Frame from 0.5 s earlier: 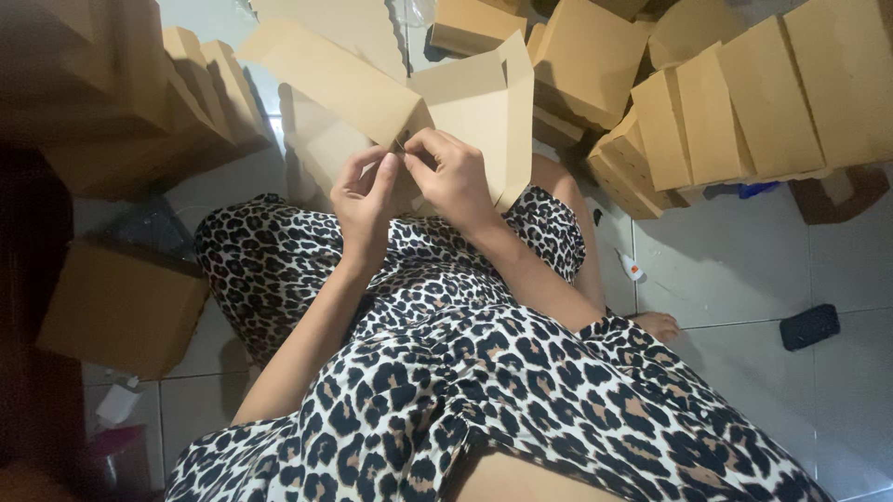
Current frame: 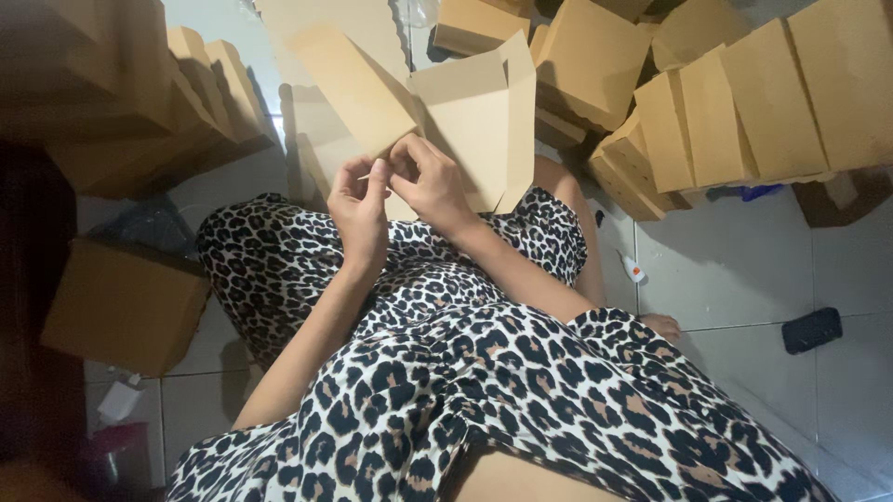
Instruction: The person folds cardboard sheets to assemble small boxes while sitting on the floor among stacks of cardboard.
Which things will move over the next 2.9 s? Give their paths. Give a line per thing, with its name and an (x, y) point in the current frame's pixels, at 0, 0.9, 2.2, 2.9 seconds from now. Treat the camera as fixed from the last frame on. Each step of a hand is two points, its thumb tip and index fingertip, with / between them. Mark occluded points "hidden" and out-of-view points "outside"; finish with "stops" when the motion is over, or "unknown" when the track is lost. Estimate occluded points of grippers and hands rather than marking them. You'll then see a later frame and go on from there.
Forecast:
partly folded brown cardboard box: (360, 92) (346, 96) (382, 106) (376, 62)
left hand: (381, 163)/(379, 160) (371, 162)/(373, 152) (342, 186)/(339, 182) (371, 212)/(370, 196)
right hand: (387, 170)/(400, 161) (392, 163)/(394, 154) (421, 18)/(409, 29) outside/(429, 2)

